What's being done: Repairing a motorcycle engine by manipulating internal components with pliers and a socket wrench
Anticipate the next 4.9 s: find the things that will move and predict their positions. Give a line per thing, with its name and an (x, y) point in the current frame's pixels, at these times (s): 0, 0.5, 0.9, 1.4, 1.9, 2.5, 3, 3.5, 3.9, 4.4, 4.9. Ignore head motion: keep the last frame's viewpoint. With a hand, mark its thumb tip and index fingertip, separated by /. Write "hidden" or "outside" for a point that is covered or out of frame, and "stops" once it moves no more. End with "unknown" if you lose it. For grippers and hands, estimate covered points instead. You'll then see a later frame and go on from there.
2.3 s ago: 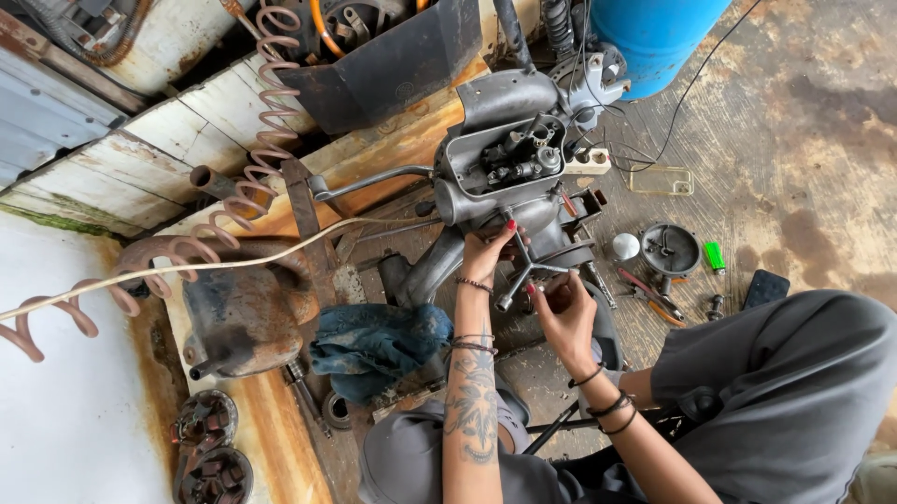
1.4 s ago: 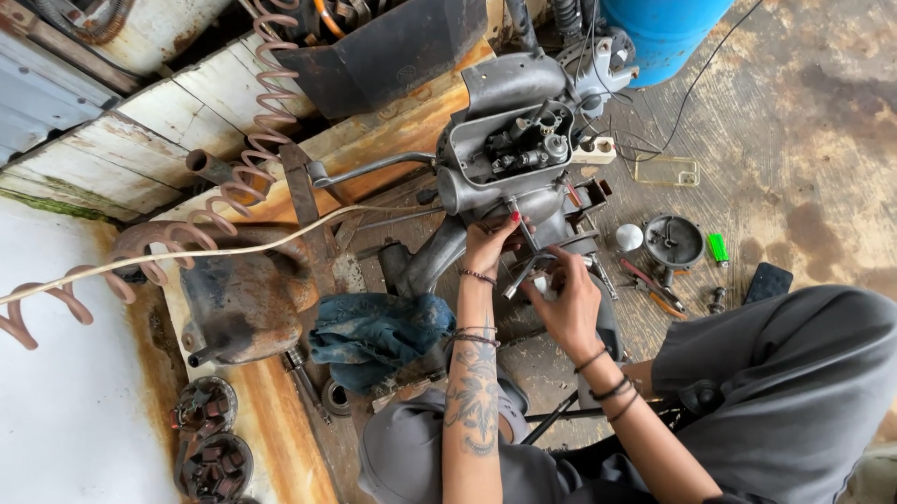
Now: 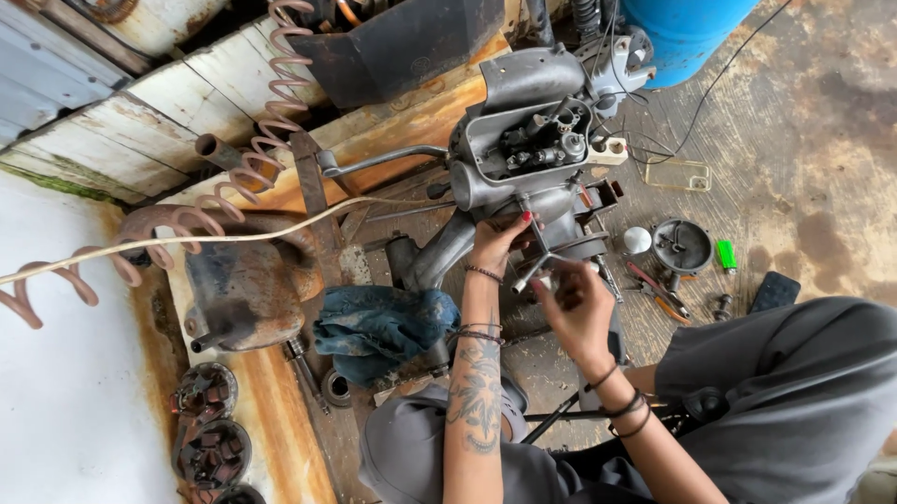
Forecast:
Y-shaped socket wrench: (545, 255) (543, 256) (542, 259) (545, 253) (547, 263) (545, 250) (543, 255) (548, 250) (544, 245) (544, 256) (573, 254)
left hand: (539, 212)/(533, 218) (536, 212)/(534, 219) (536, 214)/(533, 220) (541, 210)/(533, 218) (536, 209)/(534, 217) (540, 206)/(529, 215) (537, 205)/(536, 213) (541, 204)/(534, 213) (538, 206)/(533, 216) (536, 205)/(530, 215) (521, 204)/(529, 224)
right hand: (531, 284)/(552, 268) (554, 246)/(545, 264) (523, 288)/(548, 252) (557, 223)/(535, 222) (533, 306)/(539, 287) (545, 276)/(543, 228) (546, 298)/(523, 277) (553, 256)/(540, 258) (530, 283)/(532, 267) (528, 281)/(533, 268) (568, 249)/(563, 242)

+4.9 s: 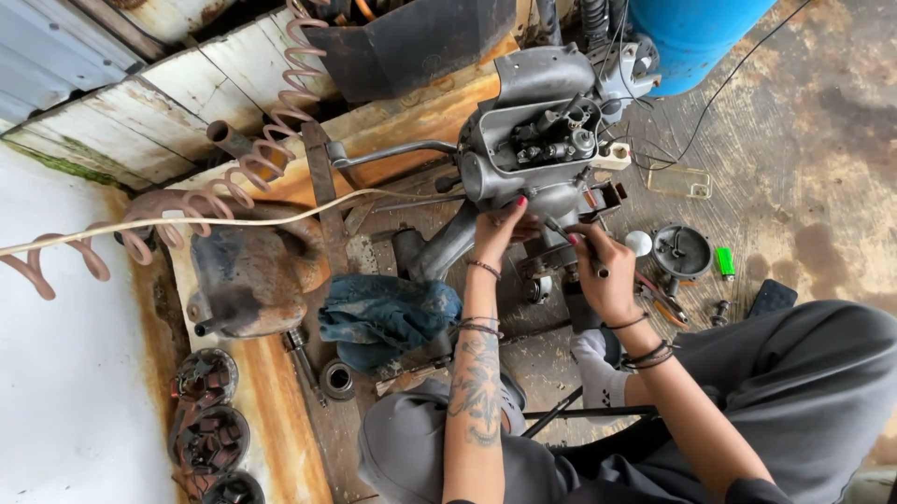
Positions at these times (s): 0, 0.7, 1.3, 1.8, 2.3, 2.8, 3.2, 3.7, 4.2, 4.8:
Y-shaped socket wrench: (580, 246) (549, 246) (542, 246) (541, 245) (676, 323) outside (697, 332) (665, 336) (668, 319) (668, 319)
left hand: (530, 196)/(537, 217) (480, 166)/(454, 135) (479, 169)/(448, 136) (483, 168)/(454, 135) (483, 174)/(447, 152) (502, 166)/(491, 137) (517, 178)/(497, 149) (538, 157)/(510, 149) (541, 156)/(510, 150) (522, 162)/(498, 151)
right hand: (575, 241)/(570, 234) (539, 227)/(543, 223) (545, 214)/(544, 217) (539, 217)/(540, 212) (643, 329)/(665, 293) outside (673, 338)/(676, 344) (652, 345)/(654, 351) (671, 247)/(679, 251) (699, 230)/(706, 228)

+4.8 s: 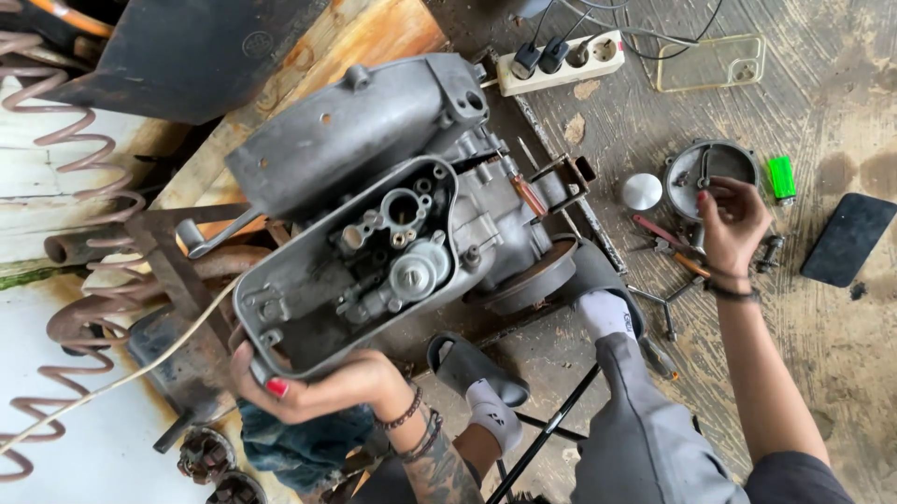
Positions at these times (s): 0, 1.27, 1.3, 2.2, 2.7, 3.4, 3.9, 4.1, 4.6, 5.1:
Y-shaped socket wrench: (666, 301) (666, 301) (666, 301) (666, 301) (666, 301) (666, 301) (666, 301) (667, 302) (670, 305) (686, 307)
small metal bolt: (704, 172) (510, 253) (509, 254) (500, 239) (497, 250) (496, 244) (499, 240) (502, 235) hidden hidden
left hand: (267, 385)/(251, 342) (260, 376)/(242, 335) (261, 375)/(242, 334) (258, 377)/(241, 335) (260, 382)/(239, 339) (262, 373)/(240, 332) (261, 371)/(241, 330) (257, 379)/(239, 333) (272, 406)/(247, 348) (292, 414)/(256, 353)
right hand: (701, 189)/(713, 182) (510, 266)/(506, 261) (509, 267)/(506, 262) (502, 252)/(506, 241) (500, 264)/(506, 260) (490, 249)/(500, 249) (526, 227)/(511, 238) (581, 247)/(575, 252) (655, 318)/(676, 291) (675, 305)/(684, 303)

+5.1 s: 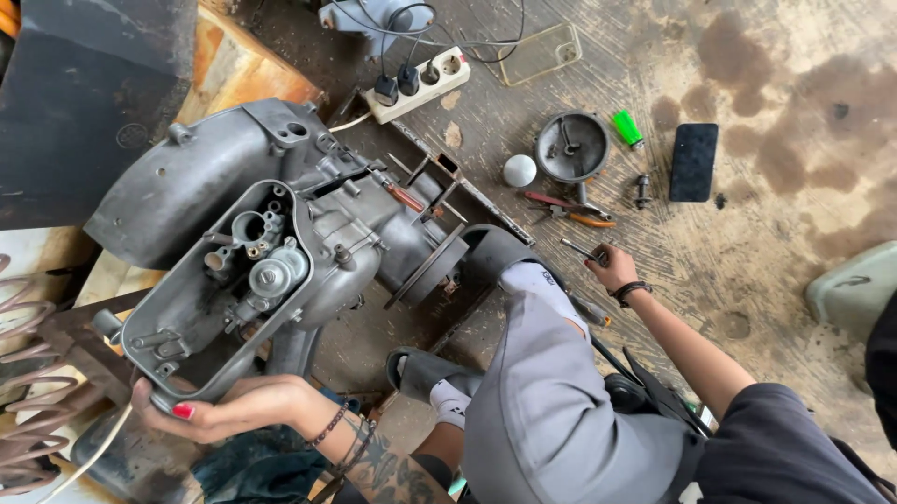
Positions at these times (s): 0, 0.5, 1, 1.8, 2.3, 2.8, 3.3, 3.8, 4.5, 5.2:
Y-shaped socket wrench: (597, 259) (644, 208) (677, 290) (404, 331) (395, 334) (385, 336) (365, 336) (400, 314) (414, 287) (412, 299)
left hand: (180, 415)/(148, 380) (158, 411)/(117, 404) (120, 382)/(19, 434) (152, 328)/(67, 337) (147, 343)/(67, 349) (152, 340)/(78, 347) (152, 337)/(82, 344) (290, 412)/(292, 396) (411, 229)/(417, 230) (411, 227)/(414, 229)
right hand: (585, 260)/(593, 256) (639, 199)/(630, 187) (611, 239)/(593, 201) (419, 280)/(404, 261) (417, 290)/(398, 269) (409, 292)/(387, 270) (393, 288)/(375, 266) (409, 269)/(396, 250) (416, 254)/(410, 252) (412, 287)/(412, 280)

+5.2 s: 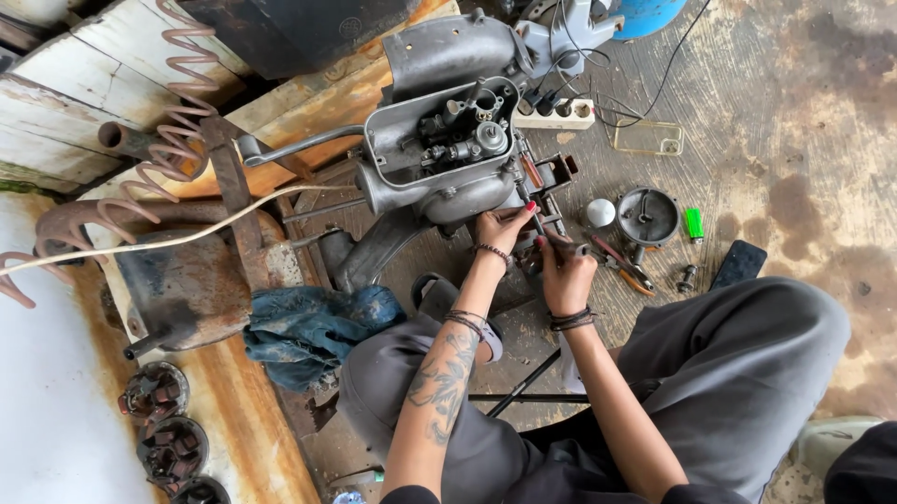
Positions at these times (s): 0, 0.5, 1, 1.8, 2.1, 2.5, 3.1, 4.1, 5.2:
left hand: (539, 202)/(531, 208) (541, 202)/(540, 204) (548, 199)/(548, 198) (539, 200)/(535, 200) (541, 197)/(535, 200) (540, 195)/(531, 199) (535, 190)/(533, 196) (538, 195)/(541, 196) (536, 199)/(533, 197)
right hand: (539, 236)/(540, 232) (552, 241)/(549, 250) (549, 230)/(542, 247) (540, 246)/(562, 229) (561, 229)/(547, 249) (556, 231)/(540, 262) (567, 238)/(543, 262) (536, 249)/(556, 230) (547, 249)/(567, 237)

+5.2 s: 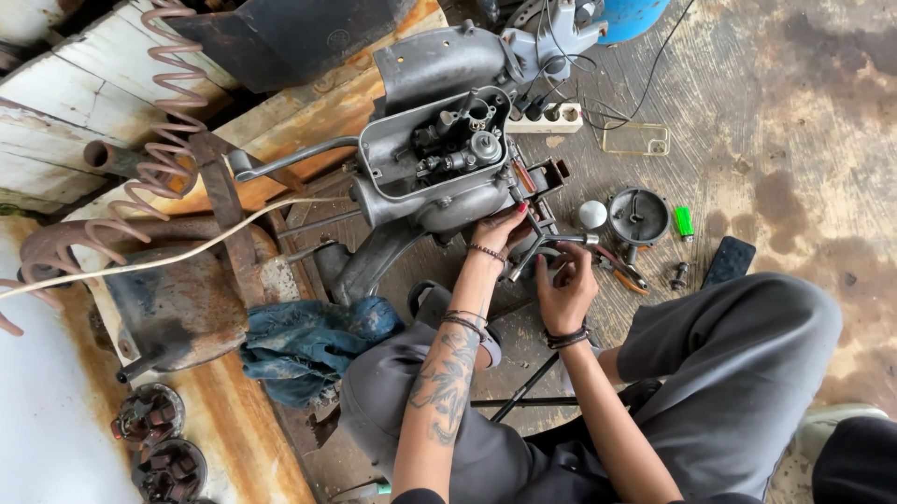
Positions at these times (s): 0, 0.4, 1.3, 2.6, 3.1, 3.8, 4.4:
right hand: (542, 257)/(561, 245) (512, 238)/(535, 229) (528, 261)/(563, 234) (544, 252)/(566, 236) (541, 242)/(527, 263) (549, 245)/(544, 252) (551, 239)/(544, 262)

